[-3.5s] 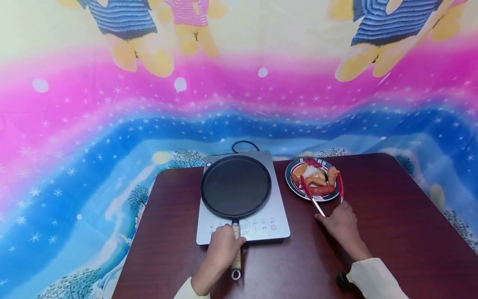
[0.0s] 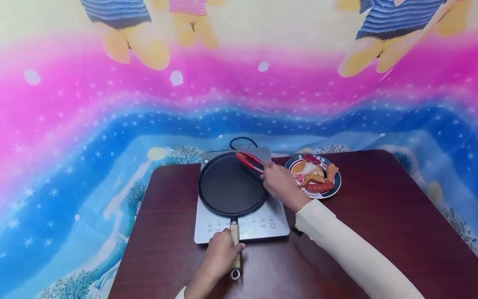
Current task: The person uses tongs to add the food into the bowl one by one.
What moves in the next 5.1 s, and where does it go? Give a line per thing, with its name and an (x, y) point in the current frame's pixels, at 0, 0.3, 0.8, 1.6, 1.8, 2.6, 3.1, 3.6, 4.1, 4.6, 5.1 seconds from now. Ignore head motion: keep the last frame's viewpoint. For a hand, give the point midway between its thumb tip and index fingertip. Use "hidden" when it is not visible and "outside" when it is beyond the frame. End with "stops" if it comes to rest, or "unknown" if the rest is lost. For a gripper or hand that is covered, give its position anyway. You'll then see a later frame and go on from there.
red and steel tongs: (261, 169) (252, 167) (243, 168) (238, 167) (238, 167) (243, 170) (247, 169) (276, 165) (307, 178) (326, 190) (360, 185)
small reddish-brown meat piece: (239, 155) (229, 156) (222, 161) stops
right hand: (267, 170) (254, 168) (247, 169) (241, 166) (242, 166) (246, 168) (250, 168) (278, 165) (308, 180) (330, 192) (358, 186)

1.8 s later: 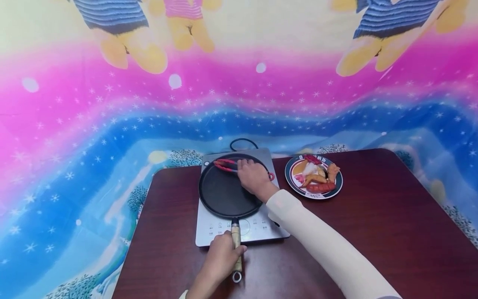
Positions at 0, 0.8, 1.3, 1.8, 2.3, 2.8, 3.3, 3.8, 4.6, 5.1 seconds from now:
red and steel tongs: (238, 169) (243, 171) (247, 171) (276, 166) (308, 179) (327, 190) (361, 184) (356, 179) (347, 180) (345, 177)
red sausage: (320, 188) (320, 188) (320, 188) (320, 188) (320, 188) (320, 188) (320, 188) (320, 188) (319, 186) (313, 178)
right hand: (242, 168) (246, 170) (251, 170) (279, 166) (308, 180) (332, 192) (360, 186) (356, 182) (351, 181) (349, 178)

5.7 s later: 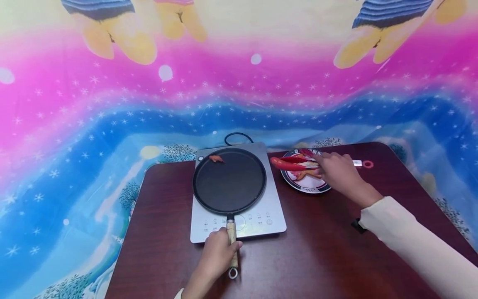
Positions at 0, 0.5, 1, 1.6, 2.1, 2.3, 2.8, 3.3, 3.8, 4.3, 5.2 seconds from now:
red and steel tongs: (316, 164) (286, 160) (271, 155) (260, 155) (257, 154) (256, 155) (256, 156) (255, 157) (259, 155) (275, 156) (335, 169)
red sausage: (284, 164) (258, 160) (247, 155) (240, 155) stops
right hand: (318, 166) (288, 164) (274, 160) (262, 159) (258, 159) (258, 157) (258, 158) (257, 158) (260, 156) (275, 156) (339, 170)

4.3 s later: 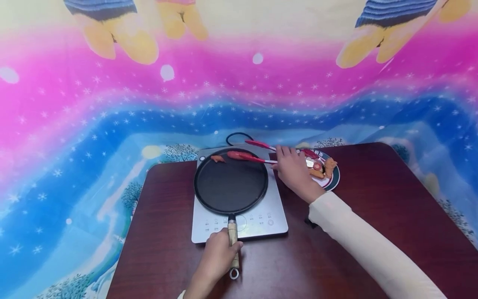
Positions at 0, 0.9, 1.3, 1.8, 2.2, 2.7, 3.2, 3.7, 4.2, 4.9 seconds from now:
red and steel tongs: (277, 156) (338, 169) (351, 166) (355, 182) (348, 185) (341, 185) (344, 183) (347, 181) (344, 178) (291, 170)
fried chicken drumstick: (330, 167) (330, 167) (330, 167) (330, 167) (330, 167) (330, 167) (331, 163) (330, 161) (324, 156) (262, 152)
right hand: (277, 156) (341, 170) (353, 166) (355, 189) (349, 192) (344, 193) (346, 190) (351, 187) (346, 183) (289, 174)

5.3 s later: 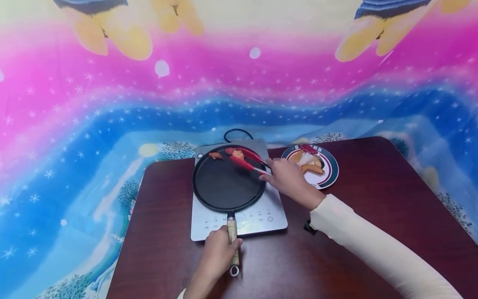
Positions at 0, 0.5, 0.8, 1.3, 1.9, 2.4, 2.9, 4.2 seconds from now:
red and steel tongs: (265, 169) (240, 172) (233, 174) (226, 176) (222, 179) (223, 180) (231, 177) (329, 177)
fried chicken drumstick: (238, 155) (216, 159) (211, 161) (206, 164) (204, 167) stops
right hand: (266, 173) (241, 176) (233, 180) (226, 183) (224, 187) (226, 186) (231, 179) (329, 179)

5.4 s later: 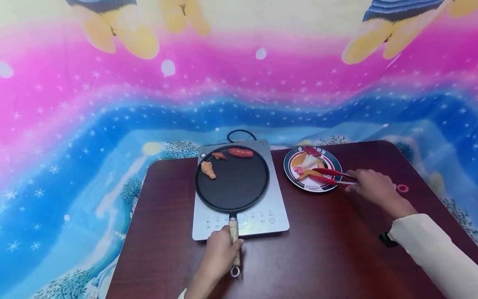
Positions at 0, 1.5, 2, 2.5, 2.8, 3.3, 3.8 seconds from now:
red and steel tongs: (349, 179) (351, 185) (344, 180) (326, 175) (305, 170) (280, 165) (268, 164)
golden chicken wing: (311, 173) (311, 173) (305, 169) (284, 164) (264, 161) (243, 160) (236, 161)
right hand: (351, 182) (351, 188) (345, 184) (325, 177) (304, 172) (280, 166) (270, 166)

